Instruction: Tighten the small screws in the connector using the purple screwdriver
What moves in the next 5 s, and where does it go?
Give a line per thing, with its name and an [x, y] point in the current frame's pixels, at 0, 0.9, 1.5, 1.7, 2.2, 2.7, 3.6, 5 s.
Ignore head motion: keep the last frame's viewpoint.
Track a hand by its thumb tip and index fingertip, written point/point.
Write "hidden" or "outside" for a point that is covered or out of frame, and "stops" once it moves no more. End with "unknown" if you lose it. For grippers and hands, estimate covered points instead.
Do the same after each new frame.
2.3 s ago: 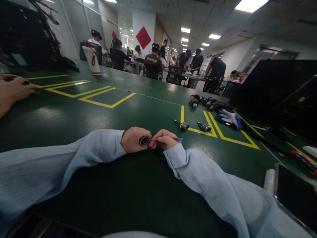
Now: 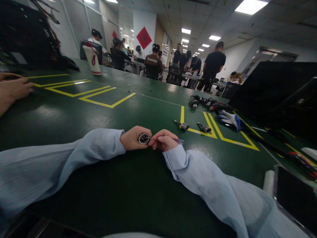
purple screwdriver: [167, 139] [165, 147] [165, 140] [166, 140] [166, 141] [165, 134] [167, 133] [151, 145]
left hand: [151, 146]/[149, 145] [151, 141]/[148, 139] [148, 149]/[148, 149] [148, 150]/[149, 150] [150, 151]/[148, 150] [152, 143]/[148, 144] [151, 141]/[149, 142] [148, 140]/[148, 137]
right hand: [158, 140]/[156, 140] [154, 142]/[150, 145] [156, 141]/[154, 141] [156, 142]/[154, 141] [157, 142]/[154, 142] [167, 134]/[165, 135] [159, 128]/[159, 129] [150, 140]/[149, 139]

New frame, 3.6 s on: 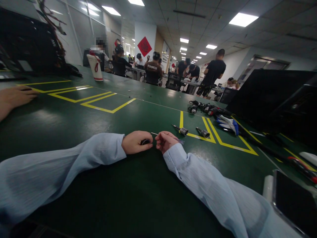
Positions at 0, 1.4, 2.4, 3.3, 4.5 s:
purple screwdriver: [167, 138] [152, 150] [161, 139] [160, 135] [169, 146]
round metal connector: [145, 141] [145, 140] [138, 131] [137, 123] [139, 122]
left hand: [152, 145]/[150, 146] [149, 145]/[149, 141] [145, 138]/[143, 129] [146, 136]/[146, 138] [141, 126]/[143, 116]
right hand: [160, 134]/[160, 134] [151, 145]/[150, 144] [155, 136]/[152, 135] [154, 134]/[152, 133] [161, 137]/[157, 147]

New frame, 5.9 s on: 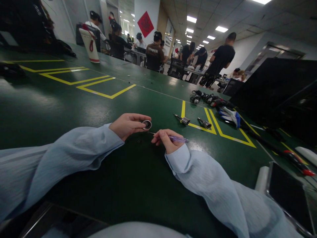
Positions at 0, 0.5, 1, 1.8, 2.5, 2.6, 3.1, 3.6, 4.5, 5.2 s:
purple screwdriver: [169, 137] [164, 139] [164, 142] [164, 141] [167, 134] [167, 134] [168, 133] [165, 139] [162, 143] [167, 142]
right hand: [158, 130]/[154, 136] [154, 134]/[149, 137] [152, 137]/[146, 139] [154, 136]/[148, 139] [157, 129]/[152, 130] [158, 129]/[152, 130] [159, 127]/[154, 129] [154, 132]/[148, 135] [151, 136]/[145, 137] [155, 134]/[148, 141]

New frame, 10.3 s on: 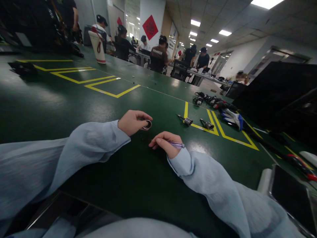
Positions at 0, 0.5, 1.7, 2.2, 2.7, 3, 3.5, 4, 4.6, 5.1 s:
purple screwdriver: [167, 143] [161, 141] [170, 137] [166, 139] [161, 142] [165, 140] [167, 139] [168, 141] [165, 141] [165, 142]
round metal connector: [147, 124] [148, 126] [154, 127] [152, 128] [151, 127] stops
right hand: [156, 139]/[153, 143] [152, 139]/[148, 142] [161, 130]/[156, 132] [157, 133]/[152, 135] [155, 136]/[148, 136] [156, 134]/[150, 136] [158, 132]/[151, 136] [159, 133]/[152, 136] stops

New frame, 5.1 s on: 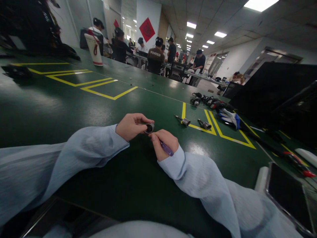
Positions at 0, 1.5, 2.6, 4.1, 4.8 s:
purple screwdriver: [162, 144] [177, 123] [178, 127] [178, 127] [176, 129]
round metal connector: [149, 128] [151, 105] [156, 127] stops
left hand: [150, 128]/[153, 124] [154, 110]/[154, 104] [161, 132]/[159, 130] stops
right hand: [154, 137]/[148, 140] [172, 116]/[170, 121] [167, 124]/[166, 127] stops

